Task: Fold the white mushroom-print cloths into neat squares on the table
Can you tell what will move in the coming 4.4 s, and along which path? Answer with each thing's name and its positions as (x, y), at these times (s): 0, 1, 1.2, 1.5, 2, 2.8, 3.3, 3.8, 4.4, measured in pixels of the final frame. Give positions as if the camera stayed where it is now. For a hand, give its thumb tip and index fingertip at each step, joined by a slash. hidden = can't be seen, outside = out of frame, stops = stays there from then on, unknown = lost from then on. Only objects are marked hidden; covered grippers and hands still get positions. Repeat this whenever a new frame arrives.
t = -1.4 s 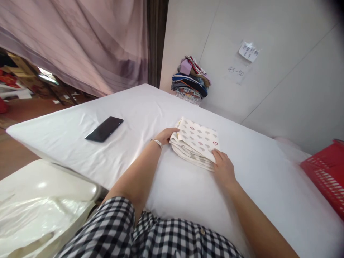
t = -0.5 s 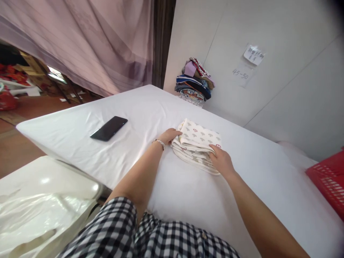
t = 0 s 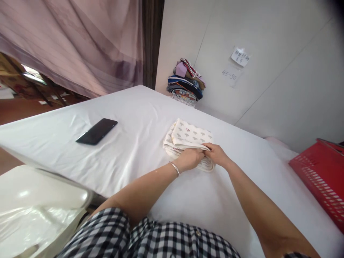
left hand: (202, 158)/(203, 160) (204, 162)/(206, 162) (206, 162)/(208, 162) (209, 160)/(209, 161) (207, 162)/(210, 160) (212, 167)/(210, 166) (205, 165)/(207, 164) (175, 145)/(182, 140) (157, 147)/(163, 142)
right hand: (205, 151)/(199, 147) (215, 162)/(211, 150) (217, 162)/(212, 152) (218, 162)/(212, 153) (217, 163)/(212, 155) (214, 168)/(212, 155) (214, 167)/(212, 157) (208, 166)/(204, 156) (207, 170)/(199, 162)

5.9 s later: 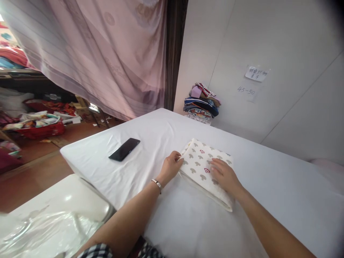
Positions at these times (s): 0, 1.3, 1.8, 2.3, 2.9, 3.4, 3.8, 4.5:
right hand: (213, 167)/(209, 163) (192, 145)/(190, 145) (200, 143)/(198, 139) (206, 152)/(206, 146) (208, 178)/(206, 167) (205, 179)/(199, 163) (205, 180)/(196, 176) (209, 182)/(208, 186)

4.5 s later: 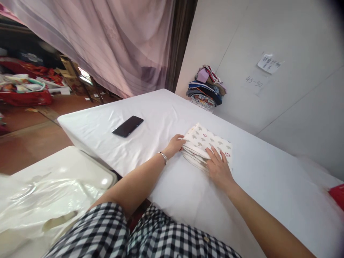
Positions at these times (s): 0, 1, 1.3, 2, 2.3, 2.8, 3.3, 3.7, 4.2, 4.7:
white mushroom-print cloth: (207, 148) (208, 149) (208, 150) (208, 147) (208, 147) (211, 149) (207, 151) (208, 153) (206, 153) (217, 158)
left hand: (186, 141)/(185, 138) (185, 141)/(186, 139) (186, 143)/(186, 140) (184, 143)/(185, 139) (183, 144)/(185, 140) (191, 147)/(195, 139) (197, 155)/(198, 146) (192, 145)/(193, 143) (196, 133)/(192, 137) (203, 141)/(202, 144)
right hand: (210, 163)/(208, 167) (221, 172)/(218, 172) (228, 176)/(222, 178) (212, 172)/(212, 157) (211, 169)/(211, 153) (195, 173)/(197, 154) (216, 147)/(218, 142) (230, 153)/(234, 148) (227, 152)/(221, 153) (235, 155)/(231, 154)

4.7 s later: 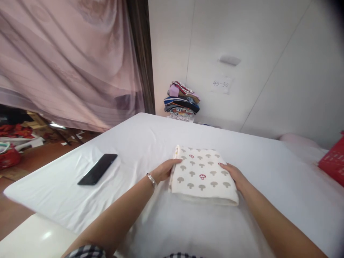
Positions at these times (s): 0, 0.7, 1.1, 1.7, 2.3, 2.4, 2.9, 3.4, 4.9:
white mushroom-print cloth: (202, 174) (198, 163) (195, 163) (198, 163) (204, 152) (201, 170) (202, 168) (203, 172) (223, 182)
left hand: (182, 161)/(184, 163) (180, 157)/(181, 157) (181, 157)/(181, 157) (182, 151)/(183, 153) (180, 154)/(182, 146) (179, 169)/(182, 162) (180, 183)/(186, 173) (181, 189)/(187, 186) (203, 190)/(204, 183)
right hand: (219, 164)/(217, 163) (223, 161)/(224, 156) (215, 176)/(213, 165) (211, 151)/(212, 151) (230, 169)/(231, 161) (230, 185)/(228, 178) (221, 197)/(214, 183) (230, 200)/(219, 188) (239, 165)/(239, 153)

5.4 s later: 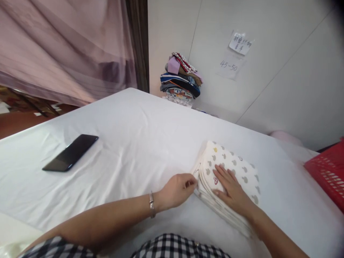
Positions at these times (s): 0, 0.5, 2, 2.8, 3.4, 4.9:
white mushroom-print cloth: (228, 183) (226, 179) (227, 184) (224, 178) (223, 176) (227, 178)
left hand: (195, 187)/(197, 187) (193, 194)/(201, 184) (191, 189)/(195, 187) (197, 194)/(197, 186) (195, 186)/(195, 188) (196, 178)/(193, 173)
right hand: (216, 189)/(214, 169) (209, 199)/(207, 174) (251, 179)/(244, 174) (218, 194)/(212, 177) (224, 204)/(215, 183) (231, 203)/(220, 186)

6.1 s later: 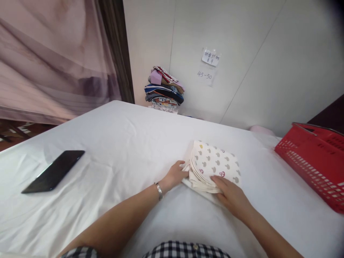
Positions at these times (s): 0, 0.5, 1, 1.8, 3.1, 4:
white mushroom-print cloth: (213, 169) (210, 169) (207, 172) (207, 172) (205, 169) (187, 164)
left hand: (189, 174)/(186, 163) (181, 168)/(177, 158) (176, 167)/(179, 159) (178, 167)/(182, 160) (181, 163)/(180, 157) (168, 150)/(159, 138)
right hand: (222, 192)/(211, 178) (204, 186)/(196, 172) (194, 177)/(191, 169) (197, 173)/(197, 165) (182, 183)/(184, 172) (211, 161)/(212, 157)

